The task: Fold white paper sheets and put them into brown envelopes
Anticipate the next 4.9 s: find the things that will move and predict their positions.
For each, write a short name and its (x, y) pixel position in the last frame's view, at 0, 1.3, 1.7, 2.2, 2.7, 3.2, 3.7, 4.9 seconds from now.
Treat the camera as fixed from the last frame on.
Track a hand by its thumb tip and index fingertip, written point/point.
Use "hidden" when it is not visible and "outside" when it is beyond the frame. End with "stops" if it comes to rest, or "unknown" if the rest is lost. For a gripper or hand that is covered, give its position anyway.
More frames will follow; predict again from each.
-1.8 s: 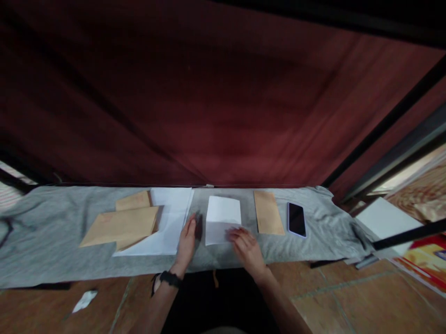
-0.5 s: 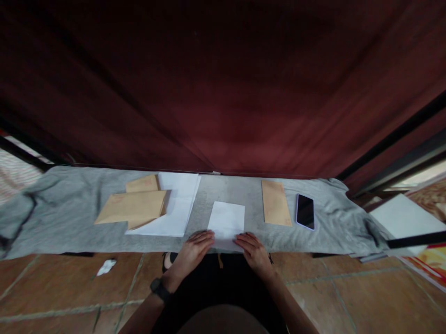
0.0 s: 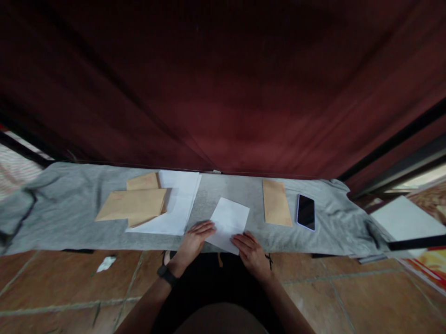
folded white paper sheet: (227, 225) (232, 221) (229, 216) (227, 213) stops
left hand: (201, 239)/(218, 233) (213, 222)/(225, 219) (202, 223)/(214, 213) (198, 226)/(214, 219) (219, 215)/(222, 204) (222, 214)/(221, 201) (220, 214)/(215, 202) (223, 231)/(225, 216)
right hand: (241, 249)/(229, 241) (232, 244)/(222, 234) (219, 237)/(214, 226) (225, 227)/(223, 216) (227, 217)/(225, 206) (228, 214)/(229, 203) (234, 215)/(237, 203) (226, 230)/(226, 216)

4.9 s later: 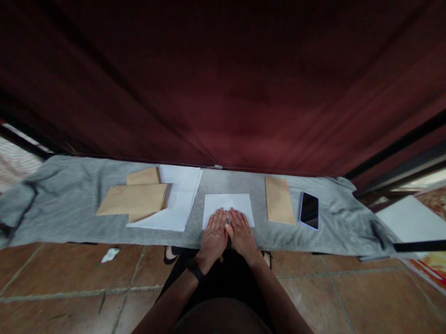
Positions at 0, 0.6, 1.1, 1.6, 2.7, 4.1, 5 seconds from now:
left hand: (224, 228)/(226, 213) (215, 228)/(208, 214) (227, 213)/(228, 201) (217, 210)/(213, 197) (210, 204)/(208, 208) (209, 215)/(209, 220) (211, 204)/(209, 207)
right hand: (228, 227)/(227, 213) (243, 227)/(250, 213) (229, 210)/(228, 201) (237, 207)/(241, 196) (244, 235)/(245, 219) (242, 217)/(241, 218) (240, 205)/(244, 207)

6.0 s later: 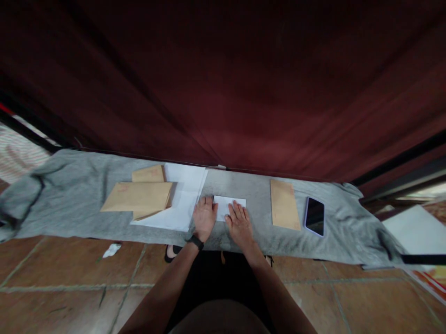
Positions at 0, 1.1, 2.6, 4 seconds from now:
left hand: (215, 205)/(213, 203) (228, 214)/(219, 200) (229, 222)/(223, 208) (226, 219)/(222, 206)
right hand: (228, 218)/(229, 206) (244, 215)/(247, 202) (243, 220)/(244, 208) (235, 219)/(234, 208)

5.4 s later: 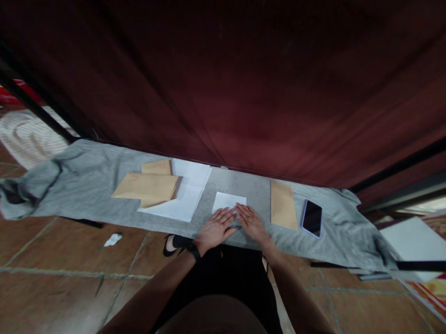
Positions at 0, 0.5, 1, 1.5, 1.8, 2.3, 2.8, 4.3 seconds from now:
left hand: (235, 230)/(237, 217) (236, 232)/(239, 220) (233, 224)/(239, 216) (243, 212)/(246, 203) (240, 209)/(241, 198) (224, 210)/(222, 198) (233, 228)/(238, 217) (234, 211)/(234, 198)
right hand: (239, 218)/(234, 208) (241, 207)/(241, 197) (240, 232)/(238, 219) (241, 229)/(238, 219) stops

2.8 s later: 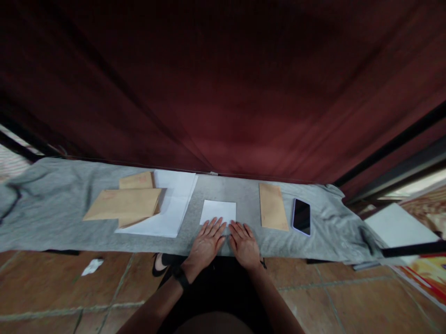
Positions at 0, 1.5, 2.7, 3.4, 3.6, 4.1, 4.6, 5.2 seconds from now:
left hand: (223, 238)/(227, 226) (223, 219)/(223, 206) (226, 228)/(227, 215) (218, 211)/(219, 212) (210, 214)/(207, 209) (209, 221)/(209, 214) (206, 221)/(207, 216) (222, 238)/(216, 221)
right hand: (231, 238)/(227, 227) (234, 238)/(230, 227) (235, 222)/(232, 220) (236, 217)/(235, 215) (237, 219)/(236, 219) (240, 221)/(242, 210) (226, 239)/(224, 226) (227, 241)/(226, 227)

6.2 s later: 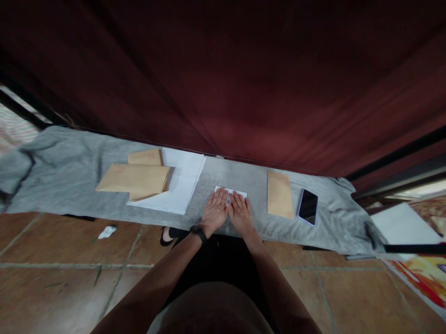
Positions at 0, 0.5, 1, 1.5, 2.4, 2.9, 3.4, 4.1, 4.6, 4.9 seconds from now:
left hand: (226, 206)/(227, 193) (230, 207)/(228, 193) (230, 207)/(227, 193) (225, 206)/(222, 192) (230, 221)/(231, 208) (231, 207)/(231, 195) (231, 206)/(230, 192) (227, 206)/(220, 190) (227, 207)/(221, 191) (222, 205)/(219, 191)
right hand: (230, 206)/(230, 195) (239, 207)/(241, 195) (230, 224)/(230, 211) (231, 224)/(233, 211) (233, 210)/(232, 200) (239, 205)/(241, 194) (236, 203)/(238, 193) (240, 207)/(244, 194) (233, 224)/(232, 210) (239, 227)/(239, 212)

